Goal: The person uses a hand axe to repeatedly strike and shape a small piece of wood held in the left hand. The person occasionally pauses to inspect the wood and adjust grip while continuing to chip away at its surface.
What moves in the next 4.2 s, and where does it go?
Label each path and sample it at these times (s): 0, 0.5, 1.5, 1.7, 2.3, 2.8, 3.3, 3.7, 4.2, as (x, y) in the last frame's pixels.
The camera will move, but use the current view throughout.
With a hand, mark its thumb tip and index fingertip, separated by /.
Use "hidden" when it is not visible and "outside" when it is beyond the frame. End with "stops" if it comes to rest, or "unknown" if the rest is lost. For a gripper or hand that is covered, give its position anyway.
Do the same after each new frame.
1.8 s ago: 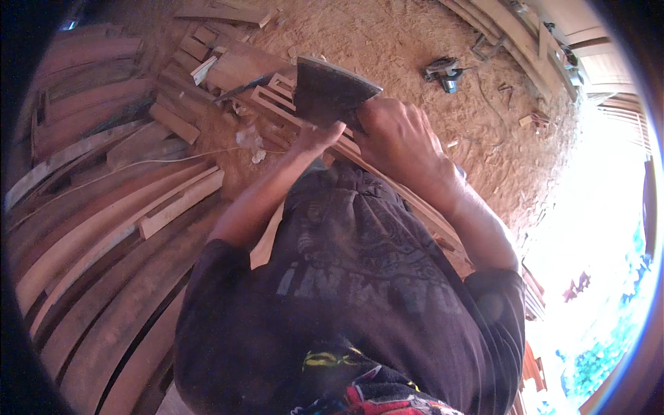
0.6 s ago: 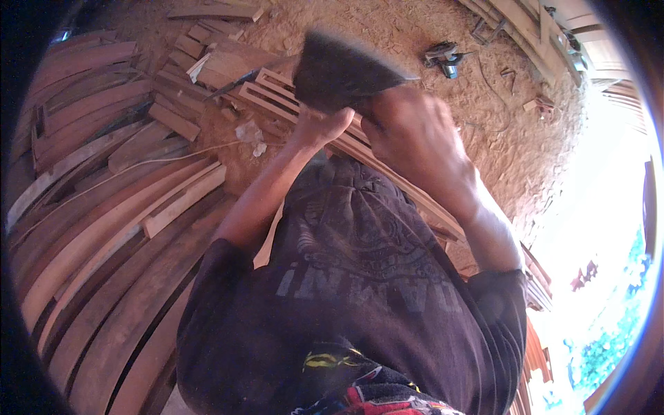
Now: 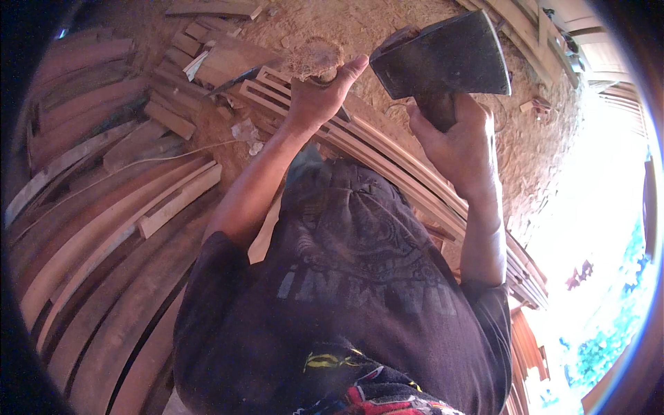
hand axe with dark steel head: (434, 71) (437, 66) (368, 116) (438, 93) (412, 93) (331, 48) (438, 96) (412, 94) (414, 84)
chisel with frayed wooden handle: (319, 68) (330, 70) (335, 98) (335, 102) (248, 62) (256, 85) (328, 115) (233, 65) (214, 42)
left hand: (361, 63)/(350, 75) (367, 66)/(363, 68) (372, 118)/(372, 102) (364, 99)/(351, 98) (285, 40)/(266, 69) (299, 77)/(292, 73) (368, 115)/(349, 102) (266, 44)/(258, 54) (250, 25)/(238, 48)
right hand: (415, 107)/(427, 99) (414, 105)/(429, 95) (389, 136)/(405, 131) (416, 128)/(429, 129) (385, 126)/(401, 119) (315, 106)/(332, 93) (411, 117)/(422, 112) (387, 116)/(402, 115) (380, 106)/(399, 104)

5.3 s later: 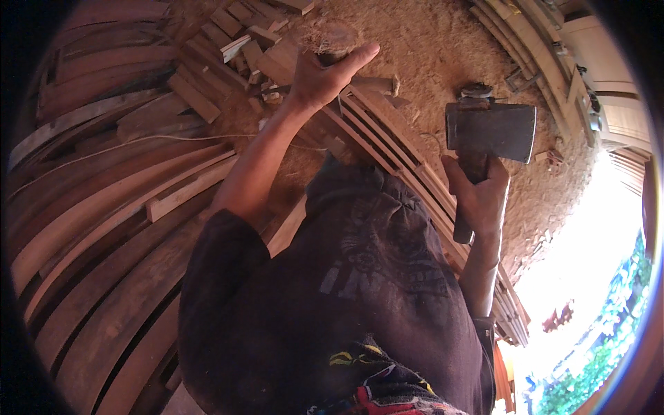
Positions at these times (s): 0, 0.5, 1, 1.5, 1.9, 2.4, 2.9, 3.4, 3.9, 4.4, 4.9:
hand axe with dark steel head: (477, 141) (527, 72) (383, 44) (446, 75) (445, 88) (389, 78) (391, 89) (446, 99) (440, 95) (360, 95) (381, 90)
chisel with frayed wooden handle: (331, 52) (328, 58) (313, 79) (312, 50) (331, 64) (323, 82) (316, 97) (322, 59) (336, 72) (324, 85) (315, 94)
left hand: (373, 51)/(361, 62) (367, 61)/(360, 66) (354, 82)/(355, 67) (359, 44)/(341, 63) (373, 66)/(369, 64) (364, 84)/(368, 71) (349, 92)/(346, 89) (370, 57)/(355, 67) (375, 69)/(367, 72) (341, 91)/(341, 80) (351, 94)/(349, 84)
right hand: (447, 158)/(461, 156) (445, 96)/(461, 91) (368, 103)/(392, 91) (421, 115)/(443, 105) (432, 127)/(441, 113) (388, 125)/(407, 109) (399, 140)/(411, 131) (424, 133)/(441, 128) (423, 130)/(438, 124) (375, 133)/(392, 124) (386, 133)/(401, 129)

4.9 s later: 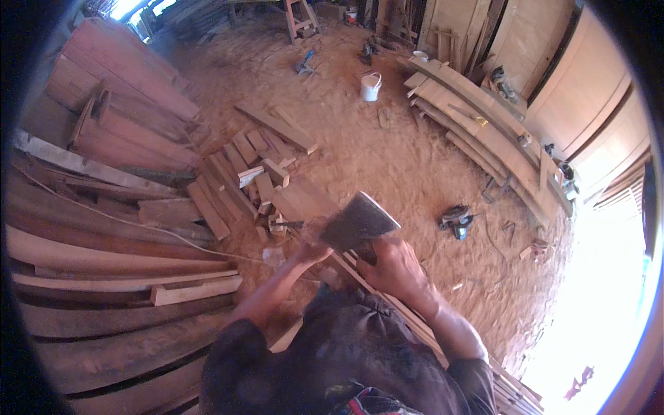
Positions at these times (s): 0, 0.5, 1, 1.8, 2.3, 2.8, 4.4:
hand axe with dark steel head: (358, 228) (422, 234) (410, 236) (366, 204) (400, 218) (416, 238) (414, 238)
chisel with frayed wooden handle: (313, 231) (324, 201) (326, 206) (313, 227) (322, 209) (337, 217) (341, 224)
left hand: (340, 232)/(339, 224) (355, 197)/(340, 212) (355, 206)/(343, 217) (345, 235)/(345, 214) (351, 209)/(347, 210) (362, 218)/(359, 218) (367, 228)/(364, 223)
right hand: (362, 259)/(373, 255) (400, 261)/(407, 256) (392, 261)/(403, 258) (358, 242)/(373, 236) (387, 251)/(398, 245) (402, 264)/(416, 261) (407, 268)/(416, 260)

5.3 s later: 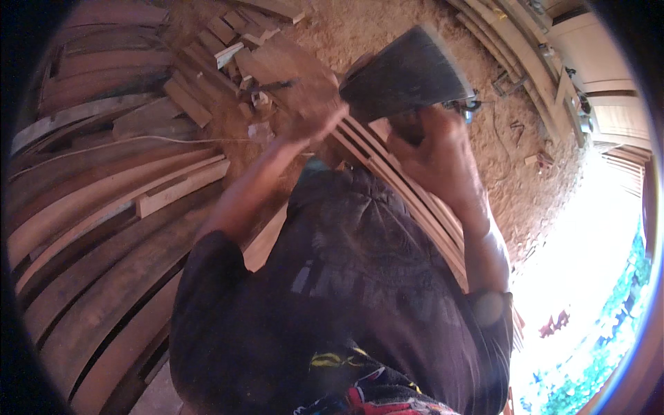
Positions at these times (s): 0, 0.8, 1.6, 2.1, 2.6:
hand axe with dark steel head: (400, 87) (425, 109) (361, 54) (368, 60) (406, 78)
chisel with frayed wooden handle: (314, 100) (312, 68) (304, 80) (302, 98) (296, 67)
left hand: (348, 104)/(342, 102) (350, 69)/(334, 82) (349, 84)/(348, 69) (344, 102)/(349, 89) (331, 63)/(326, 68)
right hand: (392, 133)/(401, 125) (407, 142)/(422, 135) (369, 101)/(381, 89) (368, 111)/(380, 96) (396, 124)/(409, 113)

